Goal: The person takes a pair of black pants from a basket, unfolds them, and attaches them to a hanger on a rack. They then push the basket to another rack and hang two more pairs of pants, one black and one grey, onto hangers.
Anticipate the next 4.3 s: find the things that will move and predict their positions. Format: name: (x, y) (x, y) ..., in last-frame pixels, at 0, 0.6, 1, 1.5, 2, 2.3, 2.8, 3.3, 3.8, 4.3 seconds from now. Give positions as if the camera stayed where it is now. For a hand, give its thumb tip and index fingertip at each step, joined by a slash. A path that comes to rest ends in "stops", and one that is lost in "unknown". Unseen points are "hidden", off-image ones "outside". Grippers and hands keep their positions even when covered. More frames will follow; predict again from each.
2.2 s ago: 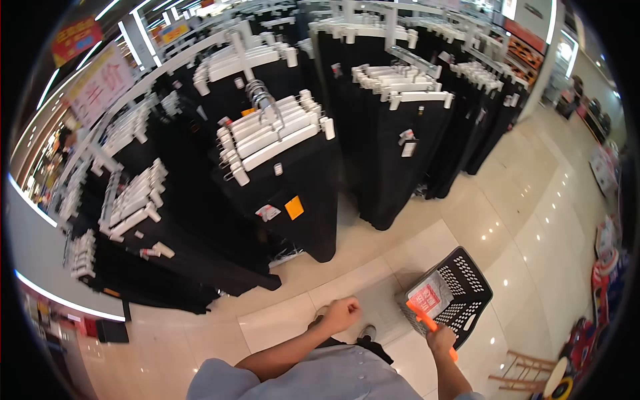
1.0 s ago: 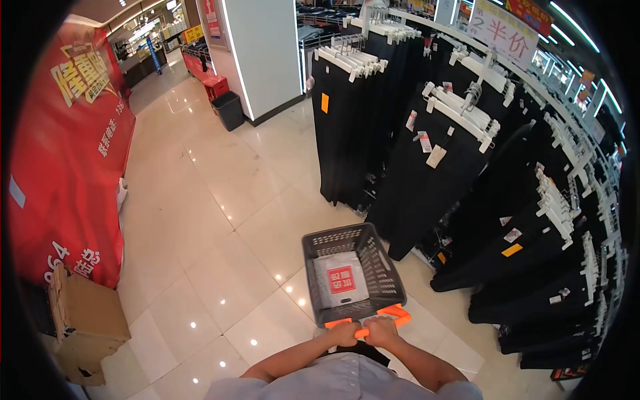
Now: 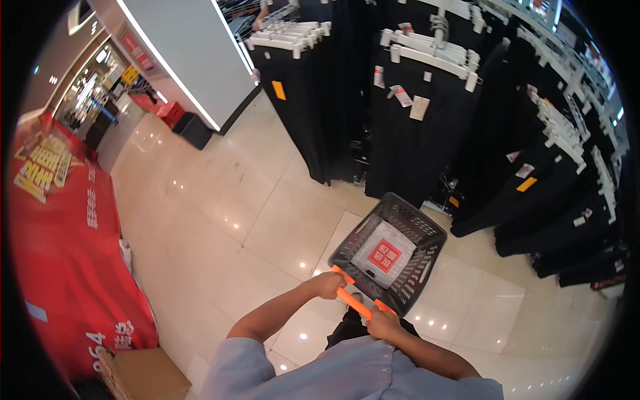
black shopping basket with orange handle: (388, 255) (492, 305) (530, 312) (562, 298) (577, 315) (585, 317) (589, 312) hidden hidden hidden
black pants with price tags: (572, 250) (572, 250) (572, 250) (572, 250) (572, 250) (572, 250) (572, 250) (572, 246) (576, 266) (581, 264)
left hand: (333, 291)/(338, 290) (448, 291)/(450, 292) (502, 295)/(503, 295) (540, 298)/(540, 298) (564, 298)/(565, 296) (567, 274)/(567, 275) (603, 256)/(604, 245) (606, 265)/(606, 258) unknown
right hand: (367, 323)/(375, 312) (448, 335)/(455, 331) (496, 327)/(501, 326) (539, 317)/(538, 321) (561, 327)/(560, 328) (570, 331)/(569, 332) (579, 337)/(579, 339) (598, 314)/(600, 311) unknown

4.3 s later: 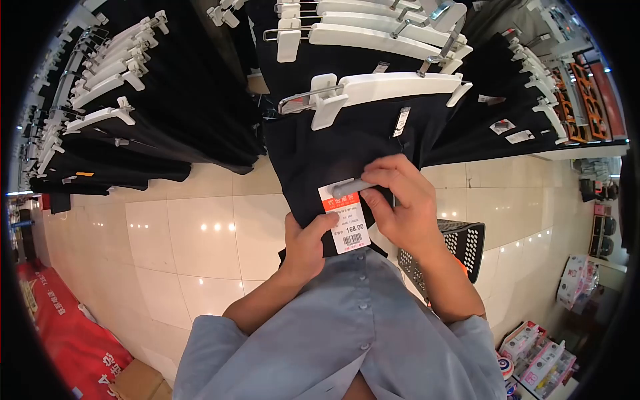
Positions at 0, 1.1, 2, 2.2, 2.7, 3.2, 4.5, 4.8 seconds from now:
black pants with price tags: (345, 160) (355, 132) (341, 141) (330, 137) (317, 136) (323, 149) (358, 131) (406, 161)
white clip hanger: (390, 87) (395, 82) (382, 62) (370, 60) (371, 59) (375, 56) (392, 58) (392, 58)
left hand: (333, 213)/(336, 195) (318, 127)/(313, 121) (316, 135)/(308, 131) (313, 126)/(309, 119) (295, 136)/(295, 126) (298, 147)/(296, 134) (183, 129)/(251, 106) (351, 237)/(356, 189)
right hand: (370, 189)/(372, 178) (327, 98)/(310, 73) (477, 77)/(481, 63) (454, 83)/(453, 70) (443, 88)/(436, 78) (446, 86)/(437, 77) (511, 154)/(486, 127) (498, 137)/(476, 121)

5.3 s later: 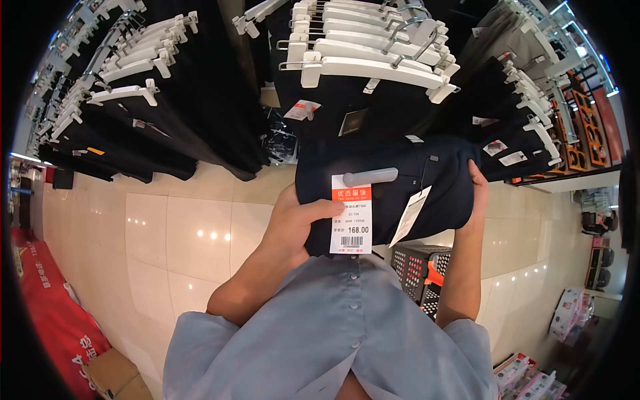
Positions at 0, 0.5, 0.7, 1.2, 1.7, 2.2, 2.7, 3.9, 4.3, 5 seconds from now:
black pants with price tags: (390, 190) (393, 187) (394, 173) (430, 167) (433, 174) (427, 171) (429, 167) (407, 186) (407, 187) (417, 191)
left hand: (340, 206)/(344, 182) (340, 201)/(342, 176) (322, 171)/(325, 151) (349, 186)/(333, 151) (363, 184)/(371, 175) (325, 157)/(361, 163) (363, 171)/(372, 156) (378, 182)/(375, 161) (379, 186)/(379, 164) (368, 201)/(372, 175)
right hand: (472, 162)/(452, 150) (472, 164)/(453, 152) (478, 163)/(459, 149) (479, 148)/(454, 129) (489, 152)/(466, 132) (487, 153)/(463, 130) (449, 169)/(447, 150) (390, 234)/(397, 176) (390, 234)/(397, 178) (411, 229)/(410, 185)

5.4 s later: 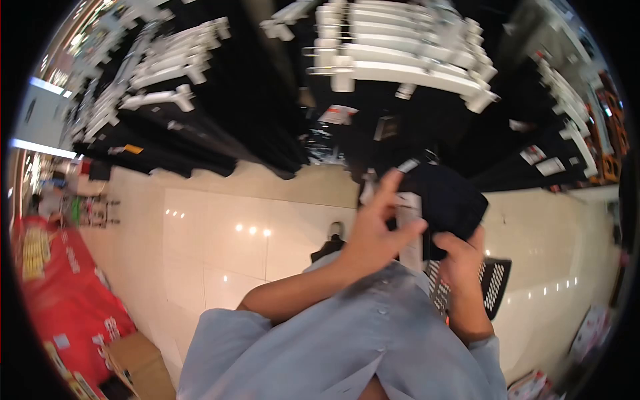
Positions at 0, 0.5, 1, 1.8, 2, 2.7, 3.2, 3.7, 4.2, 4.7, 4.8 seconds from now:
black pants with price tags: (440, 205) (414, 209) (418, 207) (393, 186) (393, 189) (465, 192) (491, 165) (460, 150) (427, 154) (419, 155) (420, 157)
left hand: (423, 227)/(395, 171) (355, 218)/(324, 147) (332, 217)/(366, 156) (297, 188)/(303, 178) (291, 179)/(299, 172) (456, 195)/(463, 172) (484, 175)/(483, 152) (464, 147)/(457, 135) (452, 138)/(445, 131) (457, 135)/(453, 127) (461, 137)/(455, 125)
right hand: (437, 240)/(440, 203) (484, 255)/(487, 192) (517, 219)/(515, 171) (468, 190)/(465, 166) (470, 192)/(476, 173) (477, 192)/(495, 181) (501, 160)/(507, 150) (501, 121)/(508, 97) (488, 103)/(484, 87) (483, 112)/(483, 104) (483, 112)/(483, 105)

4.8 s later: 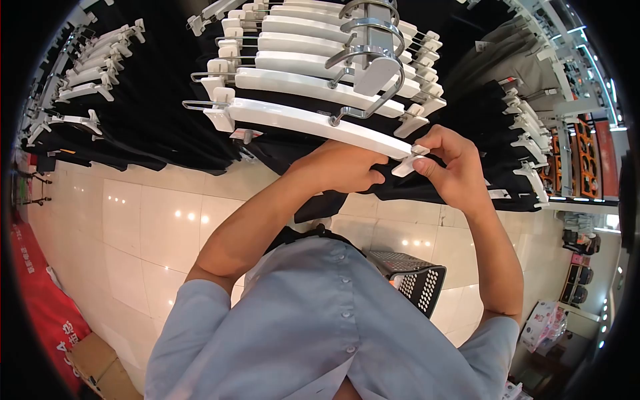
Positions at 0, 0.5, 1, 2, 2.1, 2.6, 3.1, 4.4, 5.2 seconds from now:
black shopping basket with orange handle: (410, 281) (410, 281) (410, 281) (410, 281) (410, 281) (410, 281) (410, 281) (430, 325) (459, 295)
black pants with price tags: (328, 202) (351, 187) (355, 181) (317, 175) (315, 174) (271, 180) (274, 180) (325, 171) (325, 171)
white clip hanger: (320, 123) (327, 120) (338, 136) (321, 140) (313, 140) (264, 142) (268, 144) (354, 126) (354, 126)
left hand: (382, 183)/(380, 164) (386, 177)/(377, 162) (326, 180)/(329, 146) (220, 183)/(216, 167) (213, 180)/(211, 167) (195, 192)/(190, 176) (192, 176)/(189, 168) (392, 331)/(409, 331) (432, 340)/(433, 331)
right hand: (415, 163)/(417, 152) (408, 168)/(417, 136) (401, 169)/(418, 134) (432, 160)/(454, 139) (403, 203)/(421, 186) (203, 172)/(177, 132) (193, 172)/(178, 135) (389, 343)/(408, 344) (428, 337)/(432, 338)

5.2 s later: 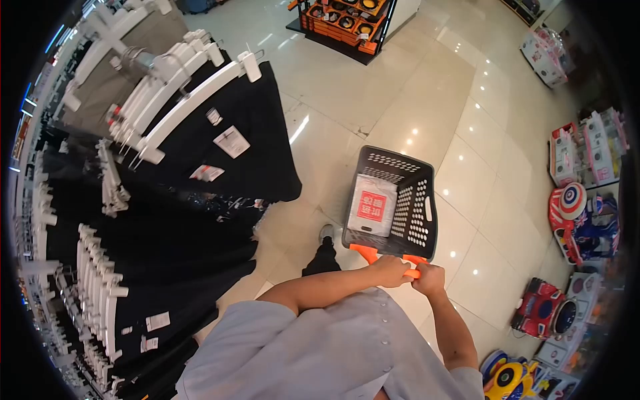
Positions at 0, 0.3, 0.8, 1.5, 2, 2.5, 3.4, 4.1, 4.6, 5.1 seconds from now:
black shopping basket with orange handle: (390, 205) (386, 152) (376, 80) (303, 37) (266, 19) (237, 15) (179, 30) (145, 56) (122, 82) (109, 92)
left hand: (411, 280)/(406, 268) (418, 221)/(410, 212) (411, 124)/(399, 122) (349, 53)/(340, 59) (305, 27)/(298, 34) (267, 18)/(261, 26) (204, 25)/(202, 32) (166, 45)/(165, 52) (140, 65)/(141, 72) (123, 83)/(124, 88)
right hand: (414, 272)/(419, 270) (422, 217)/(425, 213) (414, 123)/(415, 117) (353, 57)/(353, 53) (308, 29)/(306, 26) (269, 21)/(269, 19) (206, 26)/(205, 26) (168, 47)/(166, 49) (142, 67)/(141, 68) (124, 83)/(123, 85)

